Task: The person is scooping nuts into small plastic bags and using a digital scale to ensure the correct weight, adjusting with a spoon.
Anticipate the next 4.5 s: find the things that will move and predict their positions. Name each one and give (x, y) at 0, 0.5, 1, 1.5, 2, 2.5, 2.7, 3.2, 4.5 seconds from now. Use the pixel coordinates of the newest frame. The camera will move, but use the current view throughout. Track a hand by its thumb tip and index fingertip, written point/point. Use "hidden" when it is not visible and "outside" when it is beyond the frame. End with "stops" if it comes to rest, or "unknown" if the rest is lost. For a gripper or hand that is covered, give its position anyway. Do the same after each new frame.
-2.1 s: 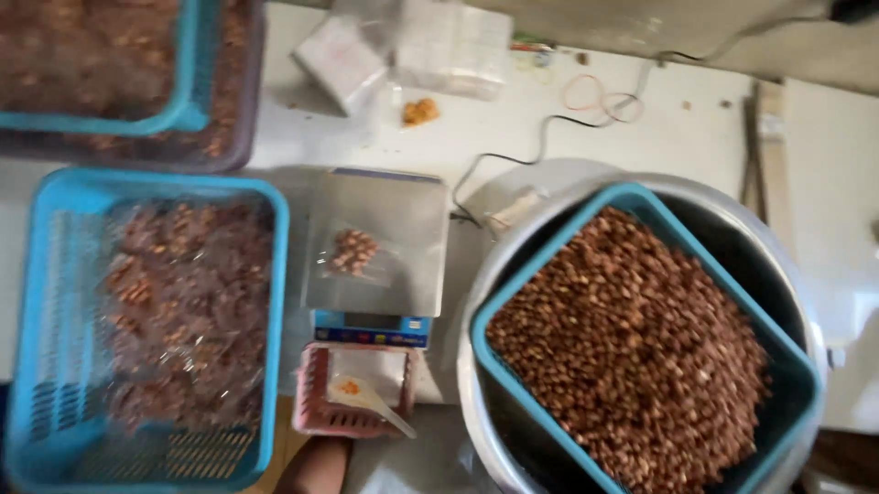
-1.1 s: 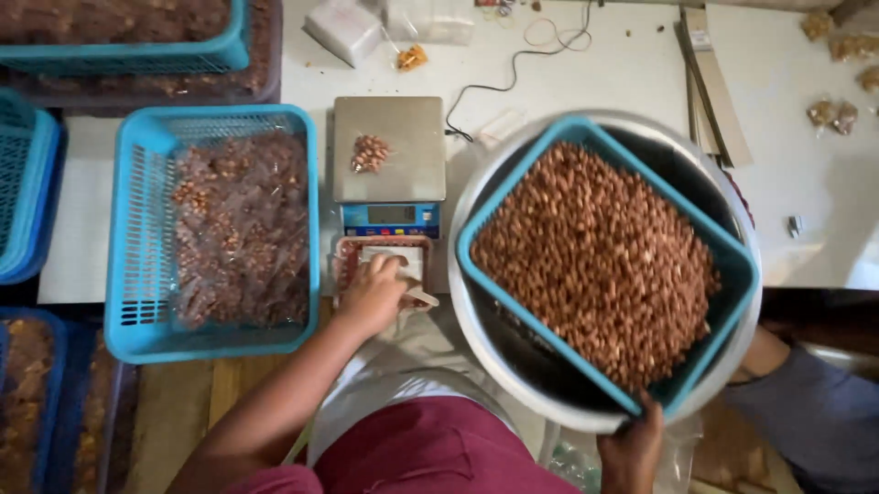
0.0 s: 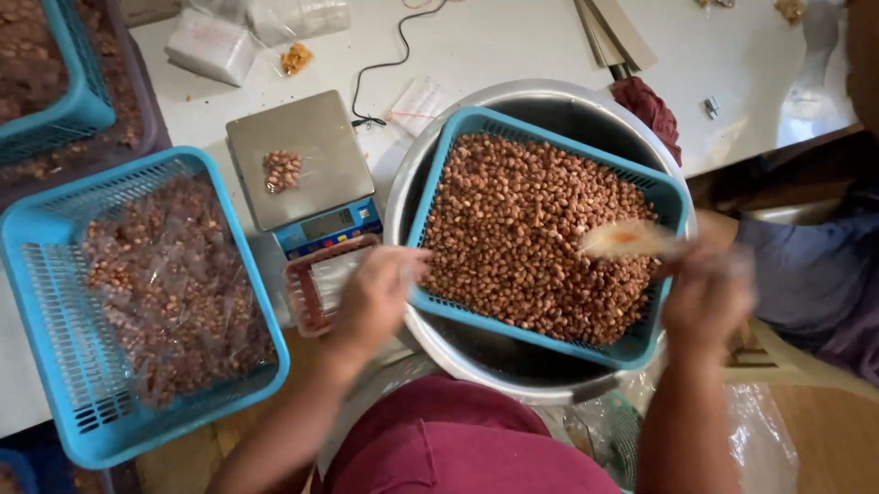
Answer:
cream plastic spoon: (646, 243) (650, 203) (603, 208) (566, 204) (578, 197) (632, 212) (644, 208) (604, 218) (635, 223)
small clear peanut bag: (282, 170) (282, 170) (282, 170) (282, 170) (282, 170) (282, 170) (319, 170) (484, 276) (275, 155)
small clear peanut bag: hidden hidden (330, 226) (465, 250) (451, 256) (263, 174) (297, 167) (297, 167) (294, 185)
left hand: (417, 283)/(426, 259) (359, 295)/(352, 272) (328, 244)/(356, 225) (486, 276)/(481, 257) (474, 261)/(483, 251) (336, 180)/(304, 157) (327, 162)/(310, 139) (493, 298)/(506, 248) (332, 174)/(334, 168)
right hand: (666, 255)/(651, 250) (666, 192)/(647, 200) (640, 192)/(621, 195) (599, 191)/(578, 191) (624, 219)/(598, 215) (661, 203)/(654, 201) (674, 200)/(662, 200) (641, 205)/(620, 209) (670, 213)/(653, 213)

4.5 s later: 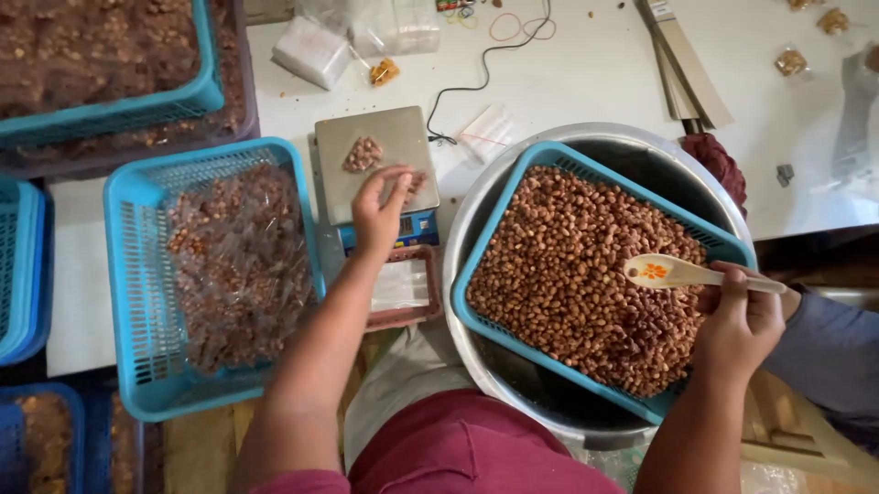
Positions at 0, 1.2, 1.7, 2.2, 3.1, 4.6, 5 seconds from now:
cream plastic spoon: (698, 274) (685, 287) (730, 274) (761, 264) (683, 268) (581, 278) (719, 270)
small clear peanut bag: (363, 154) (361, 153) (248, 279) hidden hidden hidden hidden
small clear peanut bag: (408, 185) (333, 171) (188, 307) hidden hidden hidden hidden
small clear peanut bag: hidden hidden hidden hidden (380, 247) (537, 297) (469, 220)
left hand: (409, 179)/(412, 174) (390, 185)/(391, 173) (267, 268)/(257, 263) (357, 276)/(347, 250) (372, 255)/(391, 249) (548, 318)/(544, 289) (472, 220)/(477, 222)
right hand: (739, 271)/(720, 268) (724, 287)/(711, 277) unknown

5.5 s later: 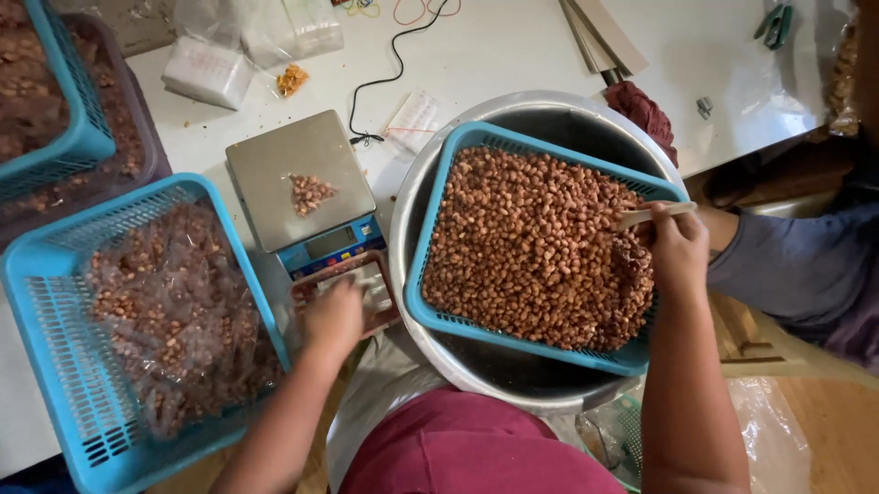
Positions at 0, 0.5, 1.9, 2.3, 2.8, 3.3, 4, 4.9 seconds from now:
cream plastic spoon: (643, 215) (637, 216) (649, 225) (643, 227) (569, 243) (635, 227) (639, 227) (574, 255)
small clear peanut bag: (310, 192) (310, 192) (310, 192) (340, 206) (482, 283) (296, 188) (291, 203) (291, 203)
small clear peanut bag: hidden (325, 277) (291, 178) (275, 173) (275, 173) (275, 173) (476, 281) (494, 292)
left hand: (365, 290)/(362, 285) (330, 278)/(340, 270) (312, 172)/(305, 154) (319, 204)/(339, 199) (494, 310)/(494, 250) (321, 218)/(312, 179) (479, 305)/(488, 261) (504, 314)/(514, 273)
right hand: (657, 206)/(642, 207) (669, 204)/(651, 210) (682, 214)/(664, 219) (676, 217)/(657, 220) (602, 252)/(584, 249) (668, 217)/(654, 219) (670, 217)/(653, 219) (609, 261)/(593, 255)

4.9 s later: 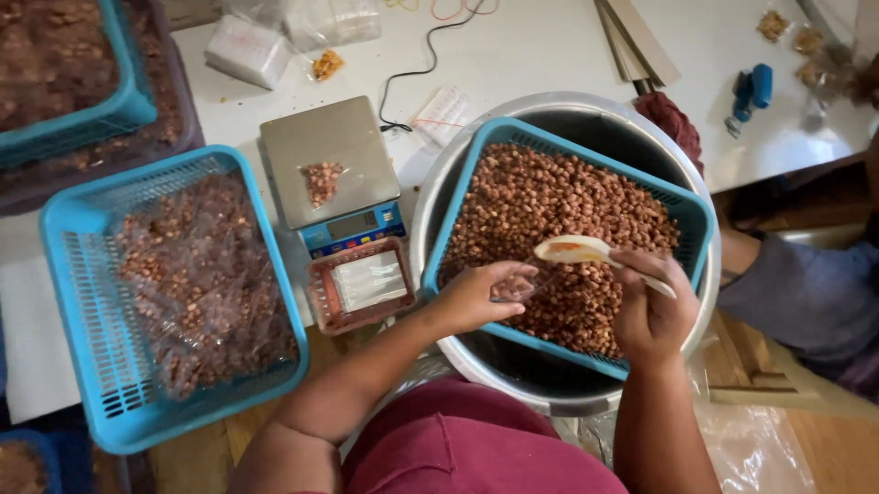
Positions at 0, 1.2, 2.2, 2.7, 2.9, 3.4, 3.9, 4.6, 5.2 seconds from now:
cream plastic spoon: (602, 255) (652, 244) (667, 252) (687, 276) (694, 284) (710, 302) (677, 254) (611, 238) (618, 233)
small clear peanut bag: (323, 181) (491, 275) (317, 153) (176, 308) (175, 317) hidden hidden hidden hidden
small clear peanut bag: (515, 287) (319, 147) (311, 149) (173, 310) (173, 319) hidden hidden hidden hidden
small clear peanut bag: hidden hidden hidden hidden hidden hidden hidden (511, 272) (530, 278)
left hand: (522, 311)/(535, 271) (498, 295)/(509, 251) (352, 179)/(351, 163) (177, 284)/(182, 282) (195, 309)/(165, 303) (368, 300)/(375, 276) (378, 299)/(372, 275) (517, 286)/(514, 278) (531, 281)/(539, 252)
right hand: (637, 264)/(621, 257) (688, 235)/(669, 236) (703, 244)/(685, 243) unknown

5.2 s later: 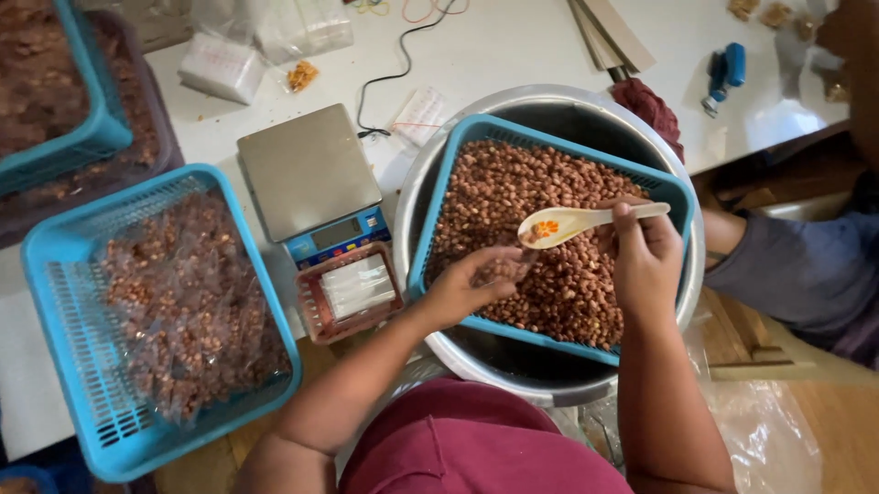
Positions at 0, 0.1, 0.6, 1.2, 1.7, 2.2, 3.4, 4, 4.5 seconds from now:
cream plastic spoon: (588, 220) (614, 219) (649, 239) (643, 230) (615, 233) (577, 222) (626, 237) (594, 246) (636, 245)
small clear peanut bag: (503, 270) (497, 272) (309, 183) (301, 185) (301, 185) (301, 185) (331, 202) (496, 289) (309, 179)
small clear peanut bag: hidden hidden hidden hidden (334, 246) (485, 264) (297, 156) stops
left hand: (509, 274)/(514, 245) (495, 264)/(507, 249) (352, 206)/(341, 187) (367, 298)/(361, 277) (358, 247)/(359, 227) (496, 281)/(490, 271) (321, 200)/(323, 196) (501, 316)/(507, 253) (336, 198)/(343, 188)
right hand: (625, 205)/(606, 208) (654, 209)/(638, 208) (670, 236)/(659, 238) (678, 223)/(660, 221) (647, 224)/(632, 223) (609, 211)/(590, 208) (661, 234)/(649, 232) (630, 245)/(615, 240) (668, 239)/(661, 234)

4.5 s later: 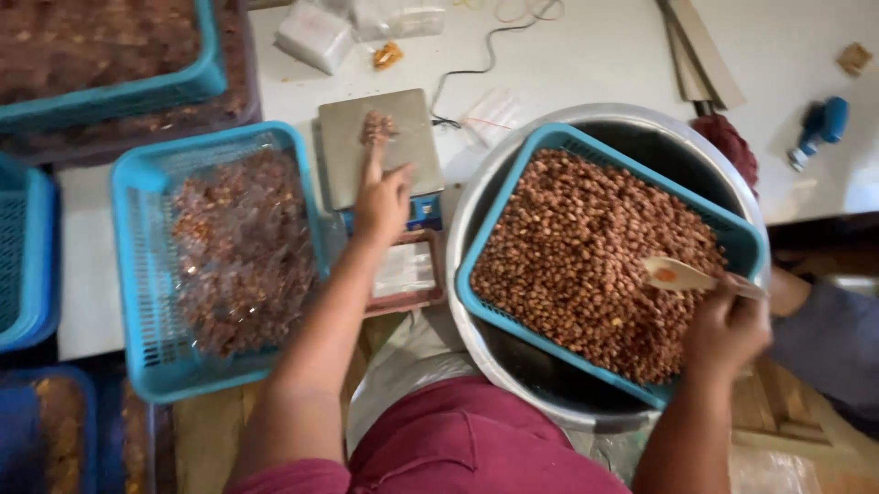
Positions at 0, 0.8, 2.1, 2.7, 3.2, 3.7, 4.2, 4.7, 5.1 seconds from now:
cream plastic spoon: (698, 280) (682, 276) (698, 276) (694, 249) (701, 270) (715, 266) (630, 255) (743, 262) (693, 271)
small clear peanut bag: (383, 151) (385, 152) (379, 165) (275, 312) hidden hidden hidden hidden hidden
small clear peanut bag: (376, 128) (542, 295) (385, 162) (285, 305) hidden hidden hidden hidden hidden
small clear peanut bag: hidden hidden hidden hidden hidden (385, 238) (543, 282) (557, 262) (400, 157)
left hand: (403, 175)/(411, 167) (548, 319)/(567, 272) (406, 182)/(408, 163) (291, 296)/(303, 281) (396, 288)/(399, 266) (411, 243)/(420, 234) (556, 303)/(551, 274) (573, 286)/(578, 243) (414, 155)/(414, 155)
right hand: (735, 281)/(727, 274) (727, 277)/(706, 273) (738, 274)/(720, 266) (742, 260)/(733, 242) (726, 270)/(723, 266) (739, 263)/(720, 260) (664, 265)/(646, 266) (766, 259)/(755, 272) (705, 264)/(690, 273)

